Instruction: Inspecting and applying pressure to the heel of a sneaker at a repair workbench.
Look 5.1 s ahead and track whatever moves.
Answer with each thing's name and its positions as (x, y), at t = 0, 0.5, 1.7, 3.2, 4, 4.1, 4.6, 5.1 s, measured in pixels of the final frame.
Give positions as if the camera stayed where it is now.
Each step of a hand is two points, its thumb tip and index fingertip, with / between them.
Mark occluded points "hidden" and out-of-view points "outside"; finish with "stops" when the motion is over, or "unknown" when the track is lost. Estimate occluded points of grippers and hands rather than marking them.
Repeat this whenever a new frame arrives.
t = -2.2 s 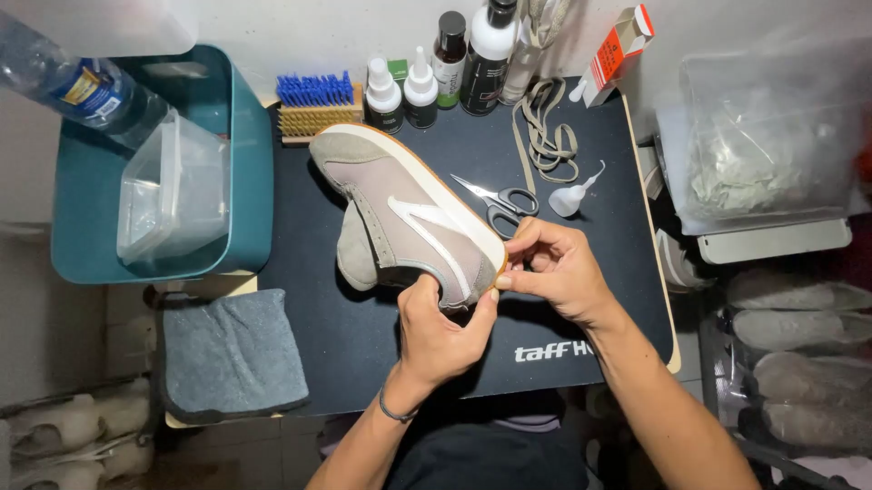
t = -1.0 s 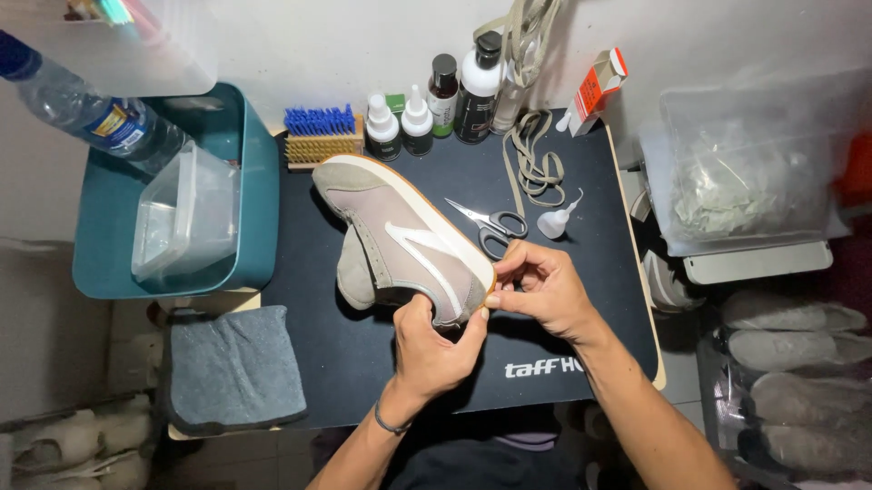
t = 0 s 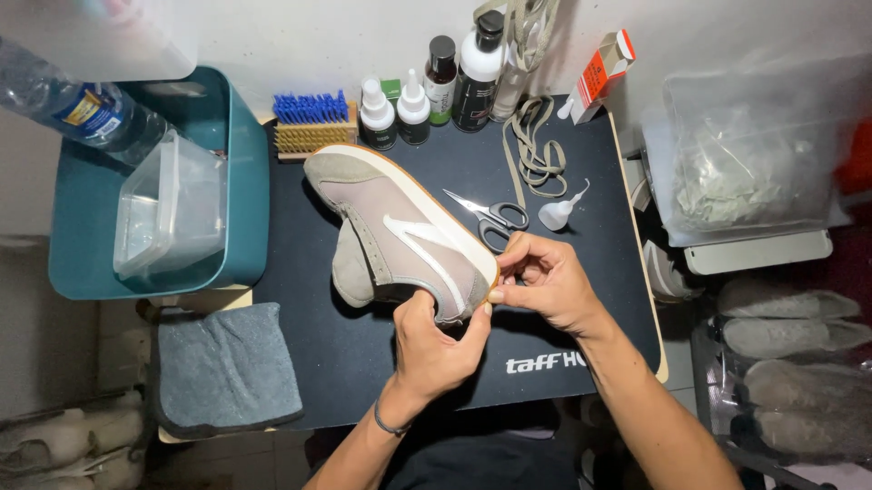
right hand: (489, 298)/(496, 267) (487, 299)/(496, 267) (487, 298)/(496, 266) (487, 298)/(496, 268) (487, 298)/(496, 266) (486, 297)/(496, 267) (487, 298)/(495, 267) (483, 288)/(480, 247)

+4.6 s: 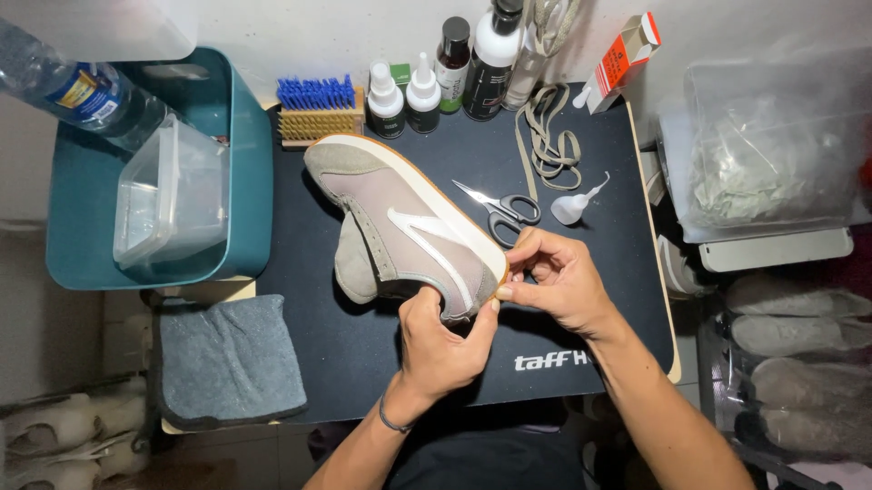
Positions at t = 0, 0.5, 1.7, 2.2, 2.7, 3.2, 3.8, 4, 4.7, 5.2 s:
left hand: (483, 305)/(456, 308) (482, 302)/(452, 299) (497, 300)/(460, 319) (514, 284)/(480, 287) (495, 292)/(461, 316) (492, 298)/(468, 295) (486, 293)/(456, 318) (485, 289)/(452, 318) (489, 307)/(453, 330) (489, 291)/(453, 320)
right hand: (497, 296)/(506, 263) (494, 286)/(492, 242) (504, 275)/(497, 243) (511, 275)/(499, 246) (505, 272)/(495, 255) (500, 275)/(490, 242) (510, 262)/(501, 228) (504, 280)/(502, 230) (501, 286)/(502, 239) (502, 280)/(503, 248)

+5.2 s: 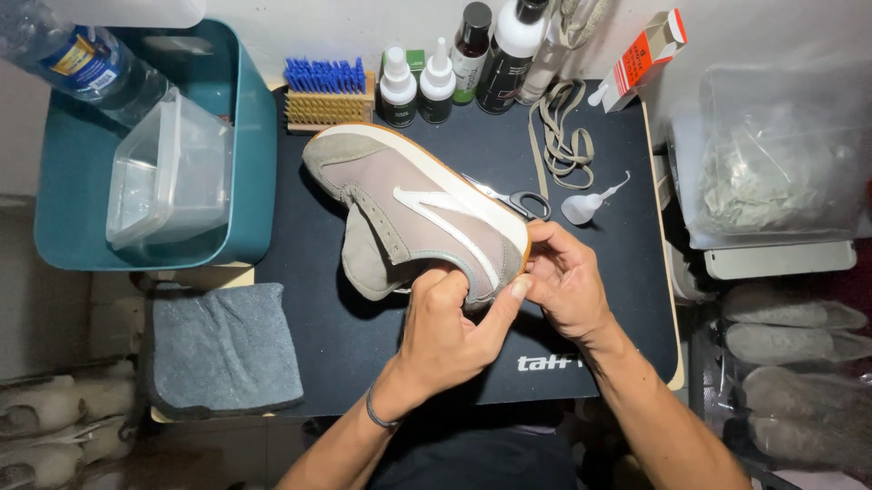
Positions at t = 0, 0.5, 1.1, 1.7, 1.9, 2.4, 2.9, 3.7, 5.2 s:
grey and mauve sneaker: (413, 211) (413, 212) (416, 215) (406, 218) (409, 213) (413, 211) (411, 209) (408, 215) (409, 232)
left hand: (505, 291)/(465, 320) (510, 282)/(467, 324) (519, 283)/(470, 321) (500, 266)/(485, 303) (501, 260)/(485, 290) (513, 275)/(479, 297) (506, 279)/(485, 292) (505, 286)/(488, 287) (524, 304)/(482, 320)
right hand: (514, 280)/(517, 246) (513, 280)/(514, 246) (525, 276)/(519, 238) (527, 254)/(511, 232) (526, 269)/(513, 224) (528, 267)/(535, 224) (530, 267)/(533, 223) (521, 271)/(528, 221) (519, 268)/(508, 217)

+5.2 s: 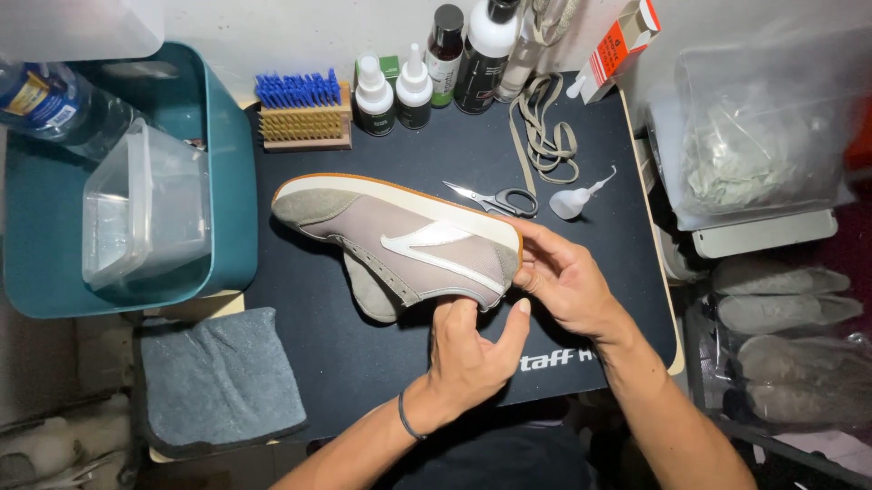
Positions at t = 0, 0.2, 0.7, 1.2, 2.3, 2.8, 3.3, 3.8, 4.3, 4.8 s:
grey and mauve sneaker: (399, 245) (399, 246) (399, 245) (402, 249) (406, 249) (404, 247) (399, 249) (414, 215) stops
left hand: (522, 308)/(482, 328) (522, 309)/(487, 325) (513, 311)/(473, 304) (515, 312)/(484, 307) (506, 287)/(501, 283) (506, 303)/(490, 296) (501, 292)/(483, 312) (518, 277)/(506, 281) (511, 274)/(507, 261) (512, 285)/(510, 258)
right hand: (514, 272)/(499, 220) (515, 275)/(499, 222) (511, 274)/(499, 223) (517, 277)/(499, 223) (521, 258)/(500, 224) (524, 254)/(503, 222) (512, 285)/(507, 222) (528, 263)/(514, 219) (528, 260)/(510, 221) (520, 262)/(508, 227)

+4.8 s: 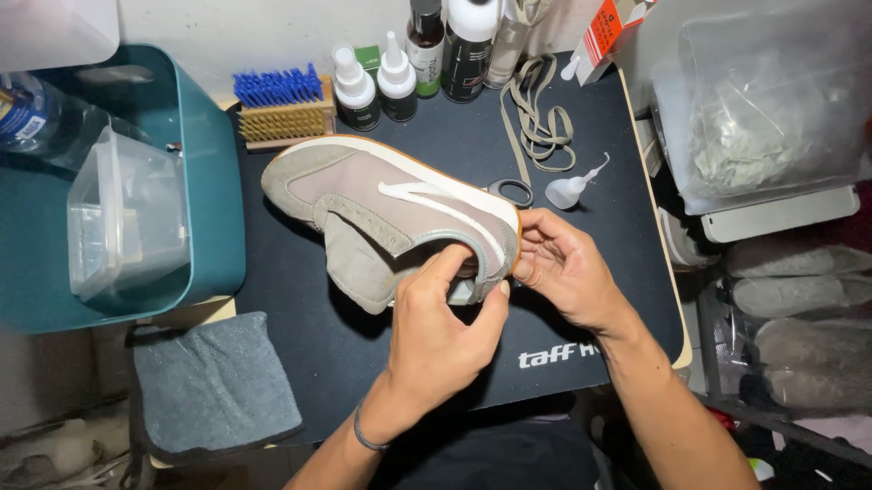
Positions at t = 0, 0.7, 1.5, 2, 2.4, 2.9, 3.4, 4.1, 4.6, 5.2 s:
grey and mauve sneaker: (391, 215) (384, 230) (392, 210) (404, 202) (398, 202) (401, 200) (396, 210) (376, 225) (371, 240) (371, 254)
left hand: (497, 288)/(494, 259) (495, 293)/(483, 290) (500, 270)/(483, 234) (497, 269)/(496, 210) (500, 267)/(472, 237) (495, 258)/(475, 240) (516, 290)/(479, 268) (475, 295)/(457, 293) (485, 299)/(452, 319) (482, 313)/(440, 341)
right hand: (508, 262)/(497, 224) (507, 272)/(499, 230) (520, 260)/(507, 201) (502, 274)/(507, 215) (504, 267)/(504, 223) (503, 265)/(503, 221) (501, 284)/(502, 223) (503, 291)/(495, 223) (492, 293)/(490, 225) (497, 292)/(486, 234)

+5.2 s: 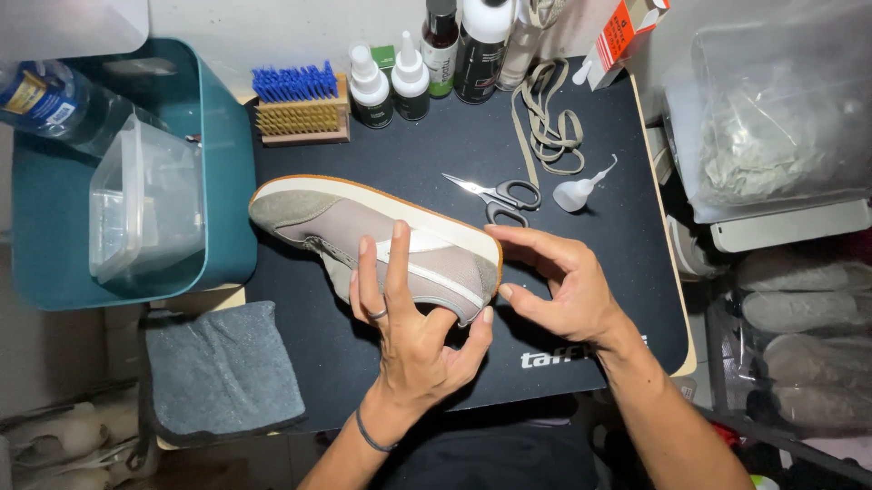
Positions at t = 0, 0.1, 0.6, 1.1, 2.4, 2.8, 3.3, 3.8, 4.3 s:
left hand: (486, 309)/(444, 334) (481, 308)/(448, 330) (481, 310)/(435, 345) (480, 317)/(442, 348) (497, 297)/(466, 348) (501, 301)/(457, 354) (497, 316)/(469, 353) (494, 318)/(466, 358) (494, 322)/(471, 348)
right hand: (502, 289)/(492, 231) (499, 290)/(489, 232) (489, 302)/(483, 253) (492, 309)/(485, 259) (498, 278)/(483, 252) (508, 270)/(495, 255) (502, 280)/(496, 261) stops

